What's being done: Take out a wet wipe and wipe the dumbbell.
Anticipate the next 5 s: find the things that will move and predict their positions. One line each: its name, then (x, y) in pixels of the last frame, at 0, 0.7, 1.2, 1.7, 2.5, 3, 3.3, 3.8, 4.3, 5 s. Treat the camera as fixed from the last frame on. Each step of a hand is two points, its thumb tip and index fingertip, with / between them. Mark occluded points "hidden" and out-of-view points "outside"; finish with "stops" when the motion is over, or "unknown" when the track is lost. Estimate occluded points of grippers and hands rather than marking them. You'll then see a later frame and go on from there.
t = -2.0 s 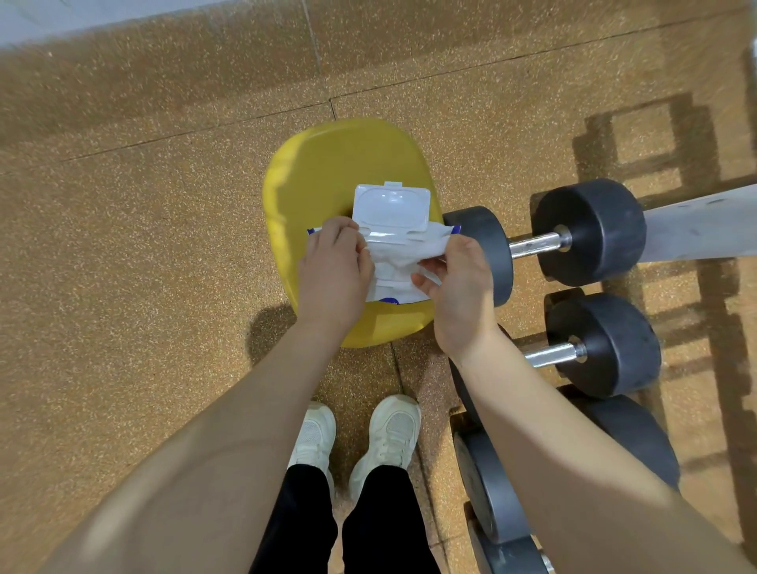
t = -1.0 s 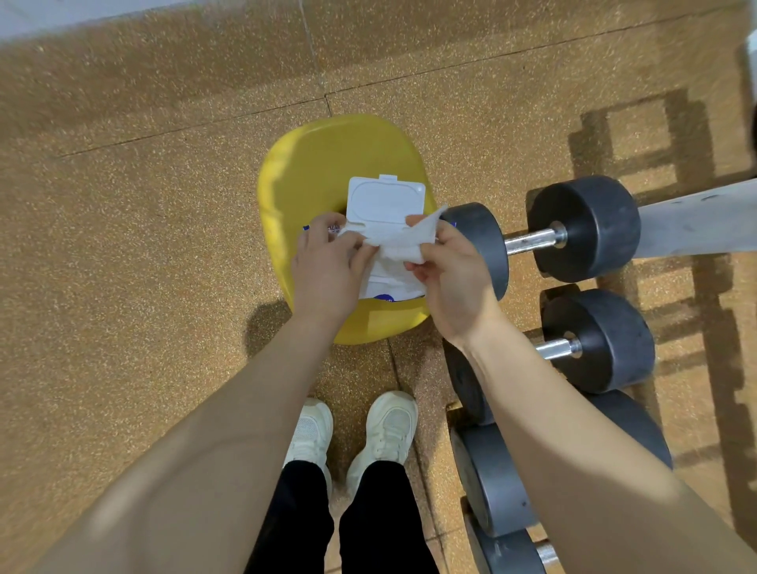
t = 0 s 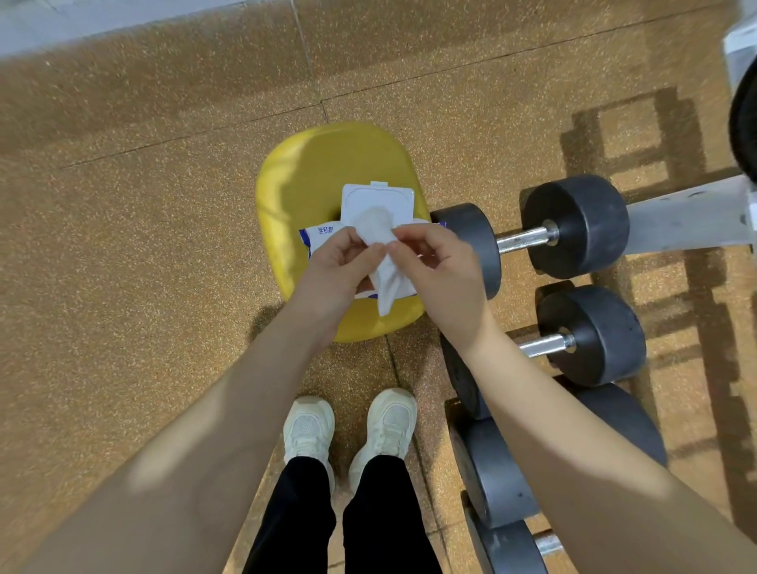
white wet wipe: (381, 254) (404, 256) (408, 259) (448, 263) (485, 318) outside hidden outside outside outside
left hand: (383, 247)/(387, 245) (338, 256)/(344, 254) (391, 241)/(388, 261) (306, 234)/(303, 236) (460, 288)/(449, 249) outside unknown
right hand: (393, 244)/(391, 234) (459, 252)/(442, 241) (431, 241)/(415, 235) (501, 261)/(496, 252) (516, 302)/(485, 297) outside unknown

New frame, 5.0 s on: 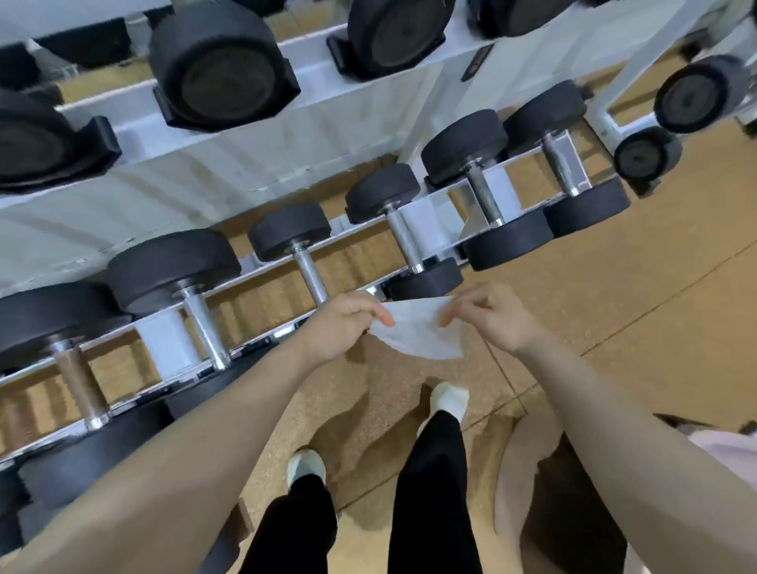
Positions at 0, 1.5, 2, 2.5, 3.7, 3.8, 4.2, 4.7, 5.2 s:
white wet wipe: (420, 327) (358, 258) (308, 269) (313, 271) (312, 265) (315, 267) (315, 275) (307, 289) (307, 283)
left hand: (364, 315)/(394, 324) (326, 285)/(307, 266) (329, 303)/(318, 282) (335, 307)/(310, 298) (336, 312)/(311, 299) (336, 313)/(311, 300) (335, 313)/(308, 303) stops
right hand: (444, 304)/(443, 329) (363, 247)/(369, 240) (311, 251)/(308, 270) (299, 267)/(310, 269) (300, 255)/(313, 253) (309, 264)/(320, 272) (340, 283)/(337, 281) (324, 284)/(298, 283) (313, 263)/(288, 256)

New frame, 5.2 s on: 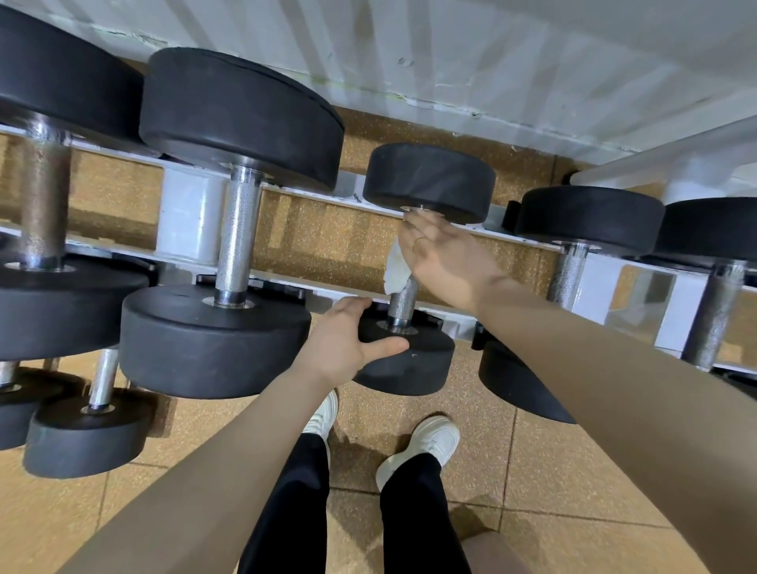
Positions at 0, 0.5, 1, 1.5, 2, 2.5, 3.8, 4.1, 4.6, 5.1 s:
white wet wipe: (396, 267) (393, 284) (431, 320) (389, 284) (535, 307) (549, 314) (543, 308) (422, 312) (249, 247) (239, 252)
left hand: (405, 338)/(374, 292) (404, 338)/(375, 292) (405, 339)/(374, 292) (404, 339)/(380, 292) (479, 338)/(492, 300) (535, 395)/(534, 346) (469, 363)/(473, 340) (307, 349)/(318, 325) (170, 350)/(201, 283) (168, 364)/(203, 300)
right hand: (423, 248)/(399, 215) (408, 270)/(390, 252) (444, 325)/(420, 311) (414, 293)/(394, 278) (553, 304)/(529, 281) (575, 364)/(539, 350) (534, 293)/(530, 306) (425, 292)/(412, 281) (261, 232)/(262, 211) (245, 262)/(248, 256)

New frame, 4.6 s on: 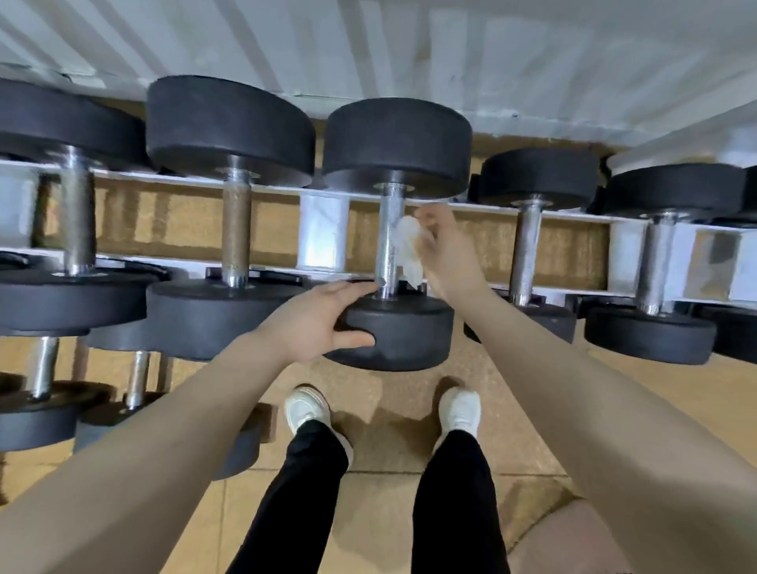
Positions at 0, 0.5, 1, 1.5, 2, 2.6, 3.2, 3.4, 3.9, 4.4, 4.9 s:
white wet wipe: (409, 249) (379, 257) (378, 235) (384, 226) (380, 227) (410, 218) (404, 274) (409, 226) (399, 275) (397, 269) (392, 202)
left hand: (373, 334)/(378, 282) (373, 346)/(375, 296) (377, 330)/(369, 309) (375, 328)/(366, 305) (375, 331)/(367, 306) (376, 330)/(368, 308) (370, 329)/(376, 299) (368, 329)/(378, 295) (375, 333)/(375, 298) stops
right hand: (423, 235)/(416, 218) (389, 264)/(383, 260) (391, 231)/(384, 232) (391, 221)/(376, 218) (384, 231)/(384, 221) (425, 223)/(410, 230) (417, 287)/(384, 284) (413, 239)/(392, 224) (402, 289)/(393, 288) (387, 263)/(385, 270) (377, 182)/(400, 192)

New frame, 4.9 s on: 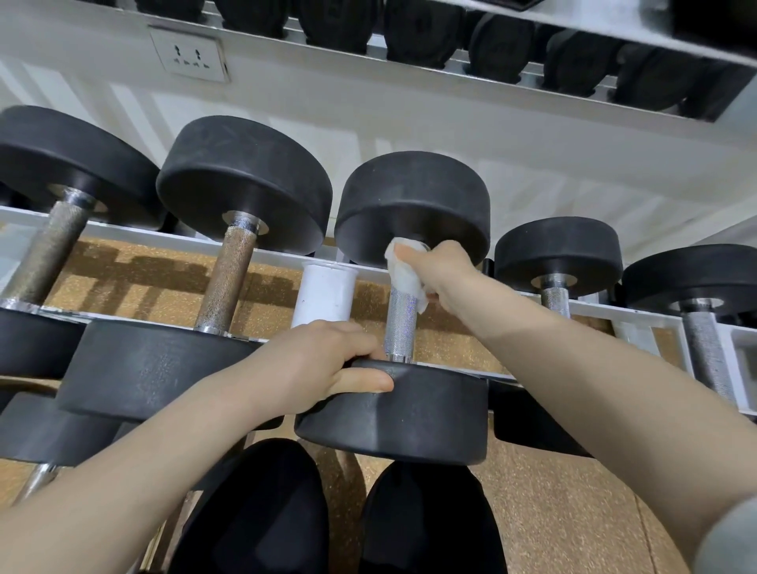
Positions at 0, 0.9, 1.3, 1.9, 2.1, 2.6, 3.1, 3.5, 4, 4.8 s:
white wet wipe: (406, 270) (389, 319) (381, 286) (383, 289) (382, 289) (380, 287) (420, 297) (422, 334) (412, 314) (261, 280)
left hand: (393, 374)/(379, 364) (392, 372)/(388, 353) (392, 377)/(379, 366) (391, 374)/(382, 366) (395, 378)/(393, 349) (391, 372)/(382, 365) (382, 372)/(375, 364) (394, 373)/(392, 350) (412, 383)/(400, 343) (232, 269)/(251, 274)
right hand: (392, 243)/(413, 263) (400, 297)/(392, 292) (397, 292)/(397, 296) (407, 290)/(405, 295) (403, 330)/(392, 345) (403, 274)/(393, 279) (430, 298)/(411, 298) (414, 355)/(386, 343) (403, 321)/(446, 299) (250, 235)/(247, 253)

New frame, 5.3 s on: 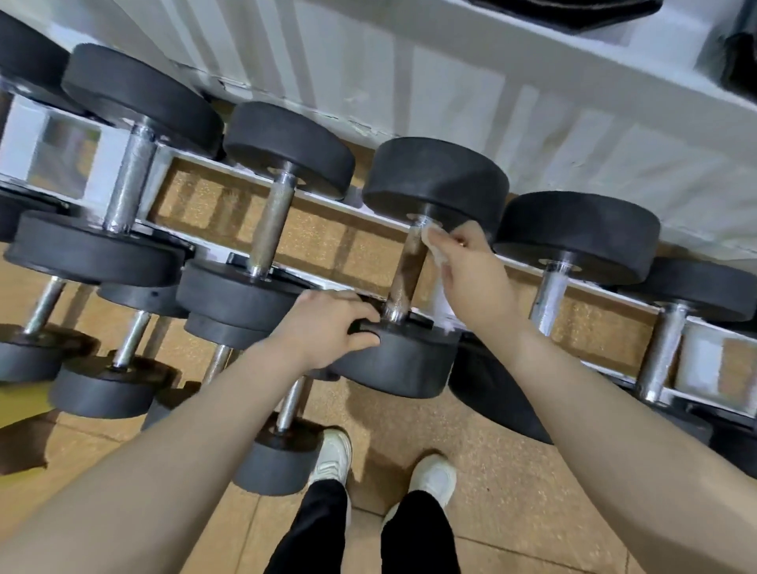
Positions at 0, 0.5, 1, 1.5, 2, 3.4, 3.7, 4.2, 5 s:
white wet wipe: (436, 251) (413, 269) (413, 232) (406, 224) (399, 260) (394, 261) (393, 270) (425, 291) (440, 264)
right hand: (445, 257)/(429, 227) (423, 296)/(385, 265) (438, 285)/(410, 248) (427, 251)/(408, 236) (413, 281)/(392, 269) (403, 278)/(385, 263) (415, 287)/(391, 275) (443, 294)/(417, 280) (446, 272)/(435, 254)

